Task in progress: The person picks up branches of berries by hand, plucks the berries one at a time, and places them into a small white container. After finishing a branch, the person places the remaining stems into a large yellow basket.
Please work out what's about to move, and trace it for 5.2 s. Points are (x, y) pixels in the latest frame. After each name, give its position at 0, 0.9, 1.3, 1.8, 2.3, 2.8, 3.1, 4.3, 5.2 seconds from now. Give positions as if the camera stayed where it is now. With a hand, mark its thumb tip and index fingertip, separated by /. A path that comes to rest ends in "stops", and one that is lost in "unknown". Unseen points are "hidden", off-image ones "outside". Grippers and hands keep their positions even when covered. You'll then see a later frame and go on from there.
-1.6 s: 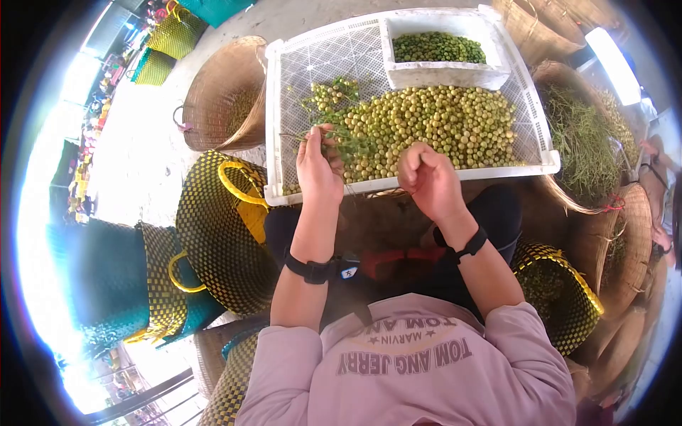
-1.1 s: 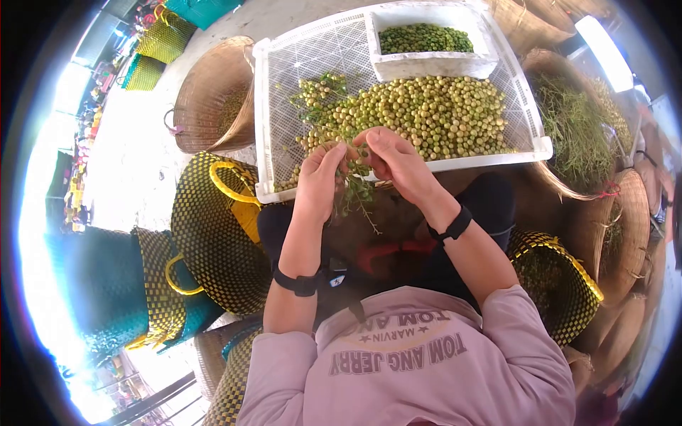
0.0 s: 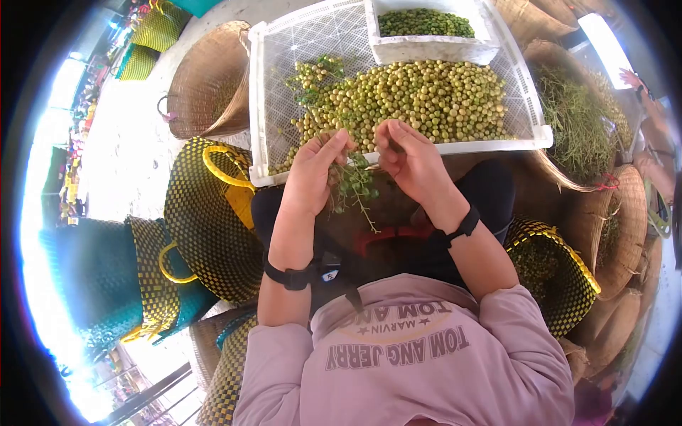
branch of green berries: (352, 183) (350, 179) (351, 179) (358, 187) (348, 182) (340, 180) (343, 194) (308, 170) (332, 165)
left hand: (340, 133)/(346, 145) (345, 137)/(343, 147) (346, 140)/(345, 152) (354, 142)/(356, 158) (341, 139)/(335, 155) (335, 139)/(328, 155) (344, 158)/(336, 167) (295, 141)/(298, 148) (321, 129)/(326, 138)
right hand: (390, 123)/(382, 134) (373, 144)/(368, 163) (386, 141)/(376, 153) (369, 156)/(369, 159) (379, 145)/(377, 160) (387, 140)/(382, 163) (370, 151)/(374, 169) (350, 125)/(353, 122) (356, 118)/(352, 118)

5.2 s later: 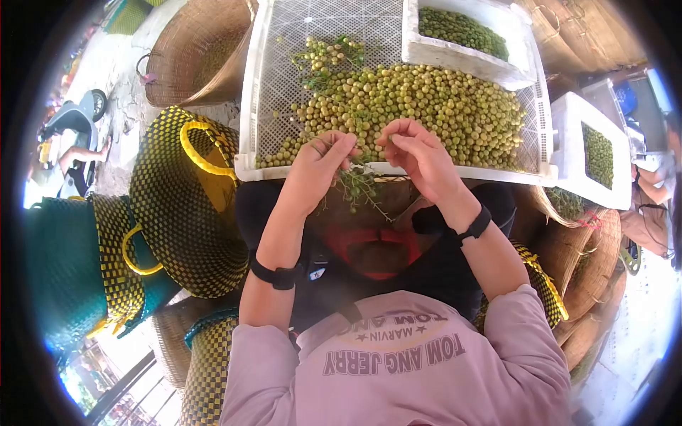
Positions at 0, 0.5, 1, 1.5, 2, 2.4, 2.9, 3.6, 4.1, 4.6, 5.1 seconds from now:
branch of green berries: (358, 186) (374, 206) (381, 228) (380, 228) (376, 218) (374, 226) (387, 240) (380, 231) (372, 235) (367, 232) (360, 224)
left hand: (352, 138)/(354, 150) (369, 160)/(369, 171) (389, 185)/(381, 195) (376, 171)/(374, 185) (371, 164)/(370, 176) (383, 172)/(380, 193) (384, 187)/(386, 194) (374, 166)/(375, 191) (363, 167)/(366, 197) (353, 164)/(356, 192) (333, 154)/(339, 180)
right hand: (395, 134)/(388, 130) (415, 154)/(400, 164) (413, 177)/(401, 187) (411, 187)/(399, 196) (406, 187)/(394, 193) (393, 180)/(388, 188) (395, 191)/(398, 206) (392, 193)/(384, 206) (399, 193)/(390, 209) (410, 191)/(402, 207) (407, 200)/(395, 218)

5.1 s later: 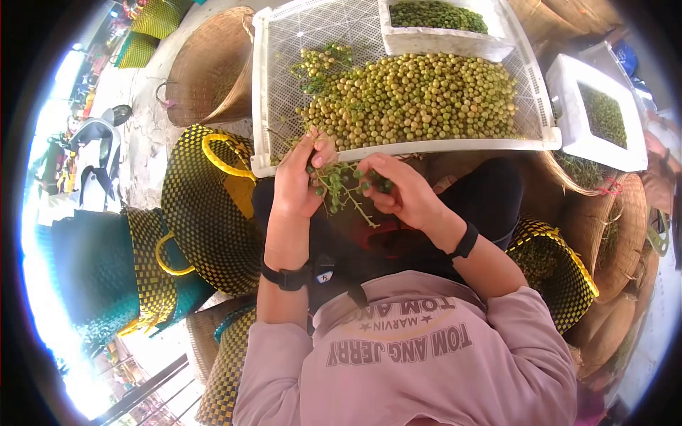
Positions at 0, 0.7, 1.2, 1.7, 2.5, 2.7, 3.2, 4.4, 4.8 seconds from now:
branch of green berries: (338, 183) (332, 171) (331, 165) (324, 167) (331, 172) (333, 169) (342, 175) (350, 170) (313, 159)
left hand: (309, 129)/(316, 148) (300, 128)/(310, 141) (295, 125)/(307, 141) (289, 126)/(299, 137) (307, 126)/(312, 138) (309, 127)/(314, 139) (321, 126)/(329, 143) (338, 130)/(339, 144) (306, 122)/(310, 130)
right hand: (377, 158)/(370, 176) (374, 156)/(368, 169) (373, 155)/(367, 172) (373, 150)/(364, 170) (354, 160)/(350, 175) (363, 153)/(358, 168) (356, 160)/(353, 176) (358, 153)/(361, 157) (394, 110)/(382, 119)

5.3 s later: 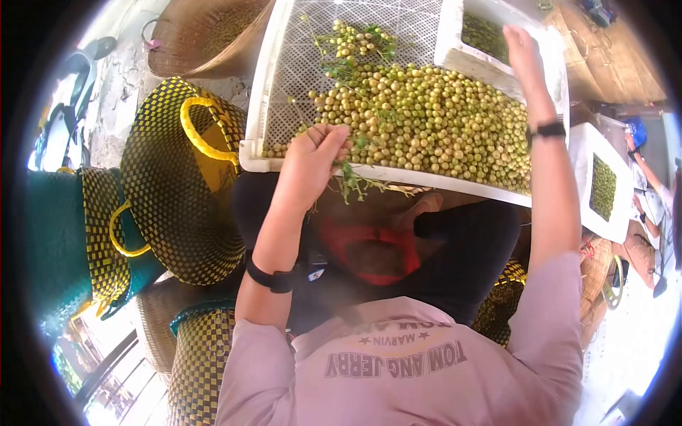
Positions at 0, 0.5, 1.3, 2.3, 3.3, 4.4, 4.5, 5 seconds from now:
branch of green berries: (351, 177) (395, 196) (421, 168) (414, 141) (413, 140) (405, 153) (410, 158) (410, 154)
left hand: (343, 126)/(345, 138) (399, 142)/(390, 159) (413, 123)/(403, 142) (408, 110)/(404, 124) (403, 92)/(399, 108) (401, 104)/(398, 118) (413, 107)/(409, 121) (408, 114)/(409, 125)
right hand: (504, 28)/(505, 26) (422, 170)/(423, 168) (468, 159)/(459, 176) (454, 139)/(443, 144) (453, 160)/(441, 178) (452, 188)/(447, 193) (451, 185)/(440, 188) (451, 177)/(439, 181)

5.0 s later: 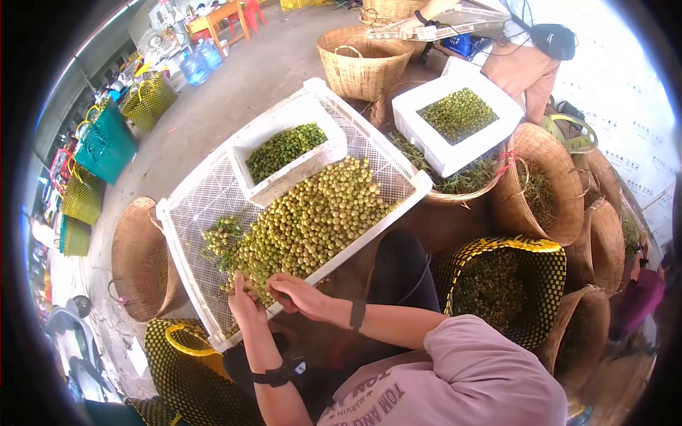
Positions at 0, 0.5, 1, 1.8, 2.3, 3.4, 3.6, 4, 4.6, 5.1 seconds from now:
left hand: (236, 273)/(243, 276) (240, 273)/(248, 277) (231, 282)/(238, 287) (239, 270)/(242, 272) (256, 270)/(256, 271) (258, 272)/(257, 273) (255, 273)/(257, 275) (261, 275)/(258, 275) (240, 278)/(241, 277) (231, 282)/(232, 280)
right hand: (275, 282)/(270, 290) (281, 289)/(281, 301) (291, 179)/(289, 182) (286, 230)/(288, 240) (279, 281)/(280, 282) (270, 283)/(275, 281) (276, 281)/(278, 282) (272, 283)/(279, 281) (280, 284)/(278, 286) (288, 263)/(279, 265)

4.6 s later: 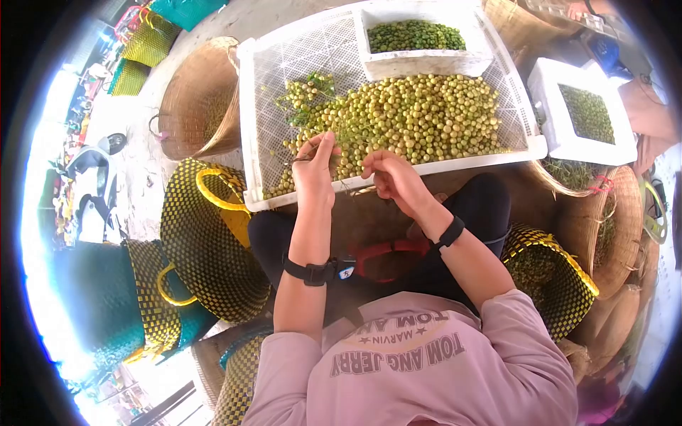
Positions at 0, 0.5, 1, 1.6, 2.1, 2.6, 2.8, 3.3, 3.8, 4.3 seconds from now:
branch of green berries: (336, 152) (323, 151) (272, 168) (200, 225) hidden hidden hidden hidden hidden hidden
small berry sprig: hidden (350, 126) (350, 126) (345, 128) (367, 125) (358, 139) (364, 146) (350, 154) (342, 156) (340, 147)
left hand: (328, 135)/(328, 135) (312, 136)/(313, 135) (256, 160)/(263, 151) (207, 216)/(196, 211) (330, 118)/(342, 116) (348, 120)/(353, 136) (356, 128)/(355, 143) (345, 129)/(348, 136) (359, 136)/(360, 140) (349, 127)/(352, 125)
right hand: (374, 162)/(368, 164) (390, 144)/(379, 142) (406, 7)/(408, 7) (320, 127)/(325, 127) (356, 124)/(354, 117) (366, 129)/(363, 133) (377, 125)/(370, 133) (368, 143)/(370, 151) (368, 150)/(369, 153) (388, 143)/(379, 149)

